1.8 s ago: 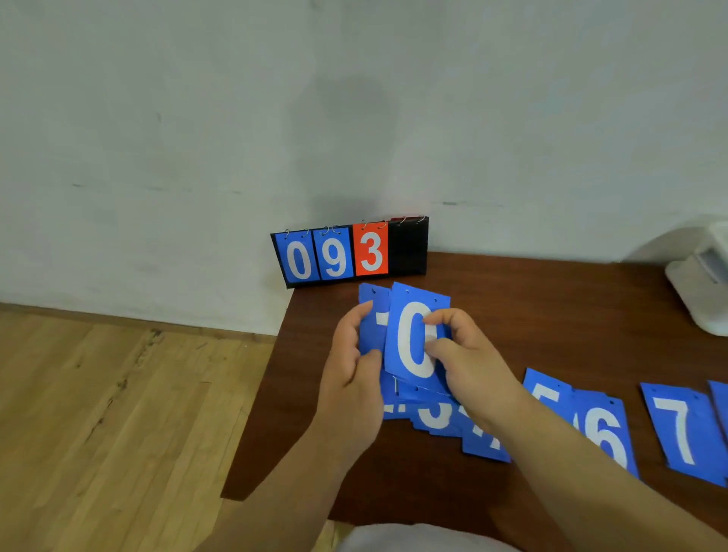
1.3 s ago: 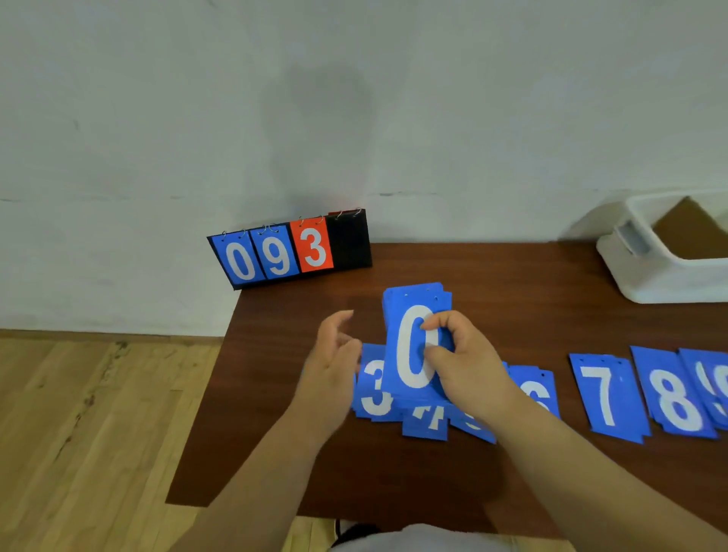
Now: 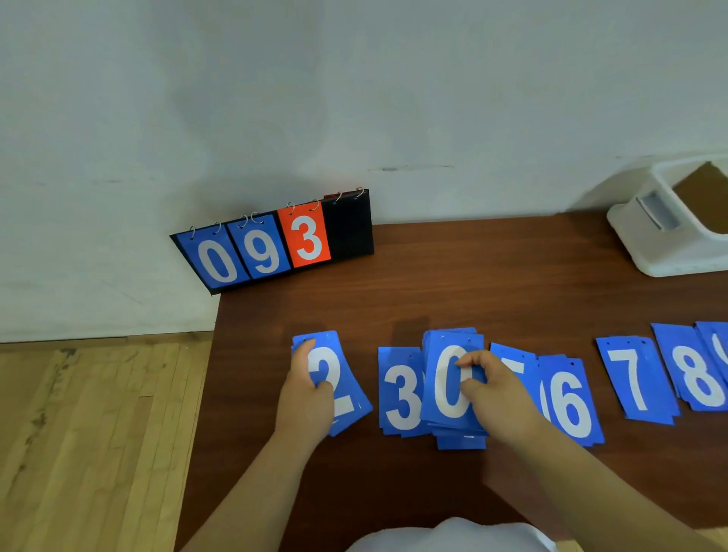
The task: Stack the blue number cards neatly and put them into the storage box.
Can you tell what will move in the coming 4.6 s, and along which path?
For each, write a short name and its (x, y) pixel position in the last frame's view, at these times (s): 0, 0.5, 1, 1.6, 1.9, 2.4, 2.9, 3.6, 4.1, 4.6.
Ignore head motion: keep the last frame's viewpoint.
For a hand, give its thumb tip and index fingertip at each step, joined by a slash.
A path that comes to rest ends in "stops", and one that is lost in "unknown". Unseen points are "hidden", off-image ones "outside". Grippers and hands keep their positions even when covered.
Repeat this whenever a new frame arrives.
stack of blue cards with 0 on top: (453, 381) (502, 357) (536, 379) (538, 411) (529, 409) (524, 402) (496, 362) (581, 382) (588, 404) (548, 377)
blue number 2 cards: (331, 380) (476, 369) hidden hidden hidden hidden hidden hidden hidden hidden
blue number 3 cards: (402, 393) (402, 393) (402, 393) (405, 387) (399, 392) (386, 393) (431, 377) hidden hidden hidden
blue number 4 cards: (461, 442) (461, 442) (461, 442) (461, 442) (461, 442) (461, 442) (461, 442) (464, 396) (453, 398) (443, 401)
left hand: (317, 389)/(315, 341) (451, 359)/(470, 310) (485, 358)/(461, 325) (416, 406)/(377, 361) (412, 409)/(386, 376) (381, 408)/(379, 374) (414, 391)/(417, 341) (468, 381)/(429, 352) (476, 410)/(437, 368) (436, 401)/(428, 370)
right hand: (472, 379)/(458, 364) (510, 363)/(505, 346) (548, 384)/(541, 367) (545, 414)/(536, 399) (534, 412)/(527, 398) (531, 403)/(524, 390) (504, 371)/(496, 355) (592, 391)/(583, 378) (596, 405)/(587, 397) (559, 380)/(547, 371)

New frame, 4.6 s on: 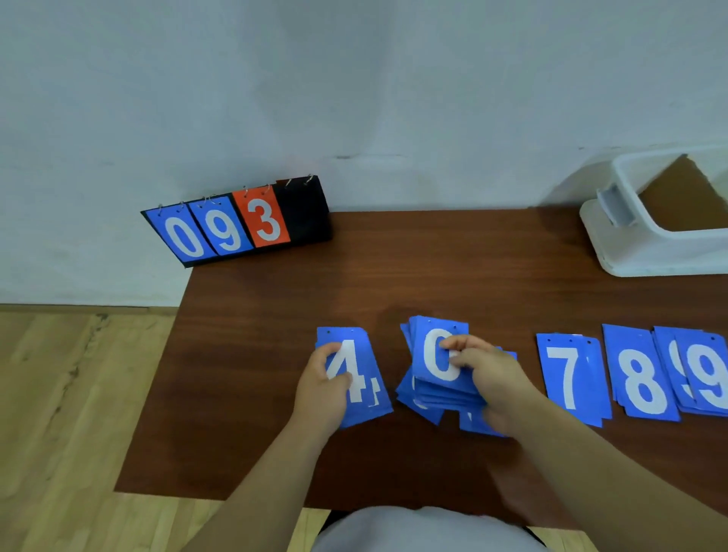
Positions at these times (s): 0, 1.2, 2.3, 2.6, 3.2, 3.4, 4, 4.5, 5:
stack of blue cards with 0 on top: (441, 359) (538, 388) (503, 341) (514, 353) (640, 392) (655, 389) (694, 339) (636, 350) (722, 391)
blue number 5 cards: (419, 403) (440, 367) (460, 344) hidden hidden hidden hidden hidden hidden
blue number 6 cards: (480, 421) (480, 421) (480, 421) (489, 409) (504, 388) (499, 390) (601, 357) hidden hidden
left hand: (344, 373)/(341, 344) (438, 392)/(410, 340) (453, 351)/(472, 310) (469, 331)/(488, 311) (508, 402)/(468, 345) (502, 406)/(471, 354) (562, 367)/(562, 321) (619, 310)/(611, 296) (570, 389)/(525, 348)
right hand: (454, 363)/(438, 352) (544, 399)/(537, 386) (510, 353)/(503, 343) (521, 375)/(511, 355) (654, 406)/(638, 390) (664, 397)/(651, 385) (702, 358)/(697, 329) (633, 374)/(635, 349) outside/(717, 389)

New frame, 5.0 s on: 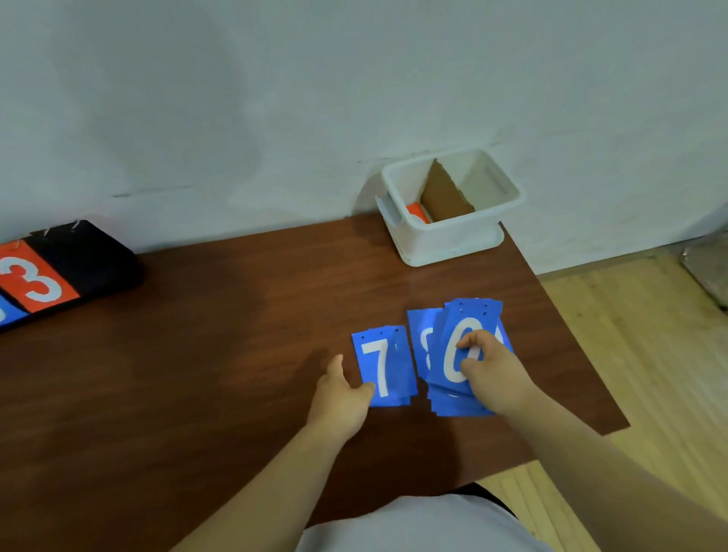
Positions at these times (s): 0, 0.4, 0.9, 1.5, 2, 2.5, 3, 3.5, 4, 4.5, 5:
stack of blue cards with 0 on top: (463, 351) (506, 354) (521, 341) (489, 346) (419, 327) (434, 342) (557, 345) (560, 331) (500, 299) (505, 321) (586, 337)
blue number 7 cards: (382, 365) (394, 358) (400, 374) (388, 373) (373, 351) hidden hidden hidden hidden hidden hidden
blue number 8 cards: (423, 341) (423, 341) (423, 341) (423, 341) (429, 341) (434, 341) (439, 341) (437, 356) (462, 325) hidden hidden
blue number 9 cards: (503, 336) (503, 336) (503, 336) (503, 336) (503, 336) (503, 336) (503, 336) (503, 336) (500, 331) (497, 327) (494, 323)
left hand: (369, 380)/(335, 352) (406, 376)/(362, 340) (405, 392)/(375, 364) (379, 377)/(366, 353) (354, 358)/(343, 299) (413, 309)/(410, 301) (451, 345)/(410, 316) (445, 357)/(419, 327) (456, 310)/(447, 273) (471, 295)/(441, 285) (497, 341)/(460, 302)
right hand: (473, 364)/(460, 350) (516, 362)/(503, 351) (530, 347)/(518, 338) (503, 358)/(485, 346) (437, 340)/(425, 322) (436, 359)/(430, 341) (570, 356)/(555, 344) (566, 337)/(555, 328) (511, 309)/(499, 295) (518, 336)/(505, 319) (597, 342)/(582, 331)

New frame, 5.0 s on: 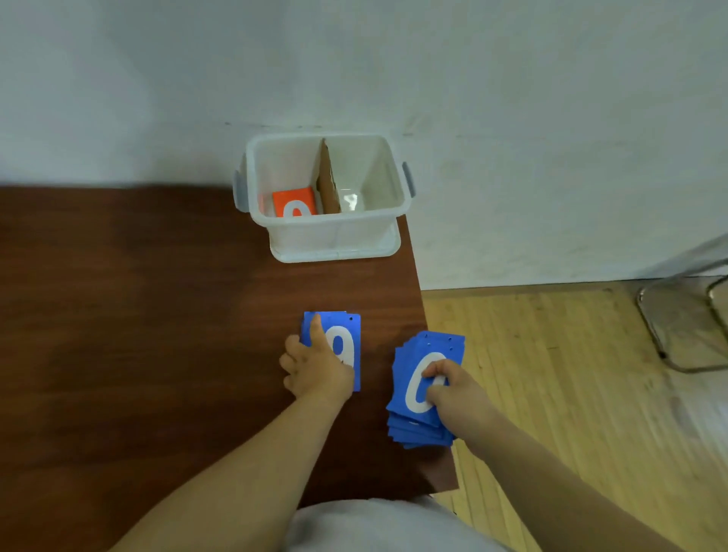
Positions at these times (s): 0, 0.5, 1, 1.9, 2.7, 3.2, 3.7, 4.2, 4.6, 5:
stack of blue cards with 0 on top: (425, 386) (426, 336) (388, 292) (285, 322) (367, 305) (364, 309) (363, 309) (361, 310) (358, 312) (352, 314)
blue number 9 cards: (334, 348) (352, 351) (338, 322) hidden hidden hidden hidden hidden hidden hidden
left hand: (346, 366)/(314, 315) (336, 357)/(344, 318) (330, 276)/(321, 229) (265, 303)/(227, 215) (352, 299)/(356, 269) (338, 306)/(345, 278) (340, 309)/(342, 284) (340, 290)/(346, 298) (338, 280)/(334, 302) (334, 275)/(322, 297)
right hand: (435, 394)/(423, 378) (433, 352)/(424, 331) (394, 306)/(385, 286) (325, 320)/(317, 285) (382, 307)/(377, 290) (374, 312)/(380, 292) (379, 309)/(385, 293) (392, 286)/(386, 298) (391, 285)/(383, 305) (380, 284)/(380, 311)

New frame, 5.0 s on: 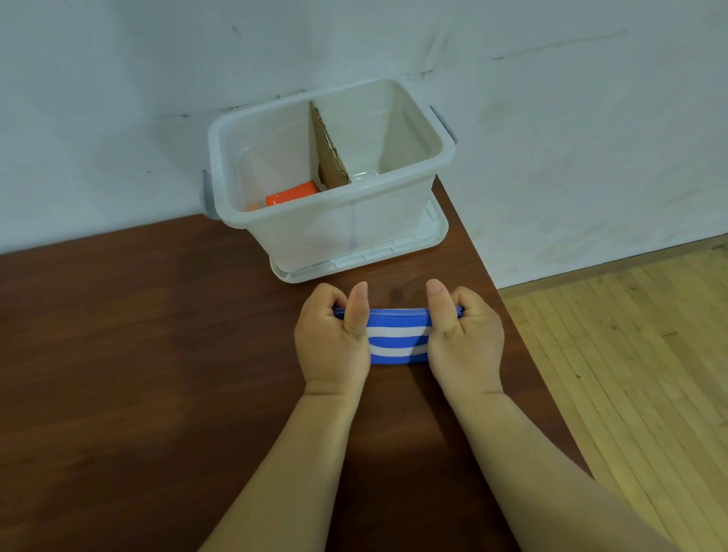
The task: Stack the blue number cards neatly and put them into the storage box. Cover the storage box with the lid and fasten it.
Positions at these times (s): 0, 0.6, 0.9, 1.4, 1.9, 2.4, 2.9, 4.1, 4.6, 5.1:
stack of blue cards with 0 on top: (399, 336) (289, 104) hidden outside (353, 88) (357, 162) (416, 383) stops
white storage box with cardboard divider: (332, 174) (332, 174) (332, 174) (332, 174) (332, 174) (332, 174) (332, 177) (370, 335) (382, 372) (395, 417)
white lid with gray handle: (362, 255) (362, 255) (362, 255) (362, 255) (362, 255) (362, 255) (362, 255) (362, 255) (362, 255) (345, 199)
left hand: (358, 280)/(349, 318) (252, 160)/(206, 98) (213, 117)/outside (280, 61)/(271, 10) (240, 170)/(231, 150) (244, 178)/(230, 149) (244, 176)/(229, 149) (218, 319)/(174, 274) (215, 325)/(173, 290) (259, 207)/(231, 180)
right hand: (433, 281)/(443, 322) (416, 189)/(401, 121) (343, 175)/(306, 7) (401, 80)/(384, 46) (391, 122)/(373, 117) (386, 183)/(383, 176) (391, 93)/(389, 73) (475, 267)/(466, 211) (454, 282)/(464, 238) (403, 176)/(422, 156)

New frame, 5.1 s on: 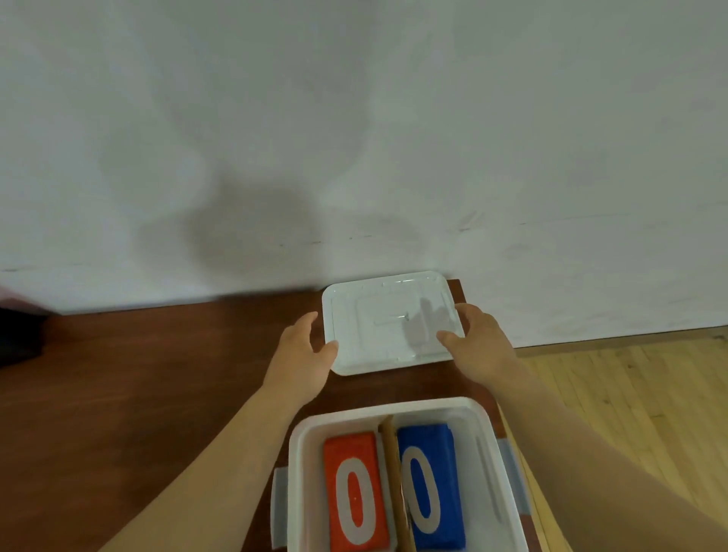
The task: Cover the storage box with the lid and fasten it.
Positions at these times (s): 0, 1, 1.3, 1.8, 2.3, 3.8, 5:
white lid with gray handle: (391, 322) (376, 342) (369, 400) (386, 491) (394, 520) (409, 511) (431, 513)
left hand: (334, 339)/(313, 307) (289, 332)/(283, 318) (293, 395)/(271, 365) (310, 499)/(277, 441) (329, 533)/(291, 475) outside/(466, 455) outside/(496, 436)
right hand: (439, 329)/(454, 305) (459, 312)/(448, 300) (469, 395)/(462, 345) (479, 449)/(486, 410) (469, 501)/(490, 452) (501, 496)/(510, 442) (515, 480)/(501, 452)

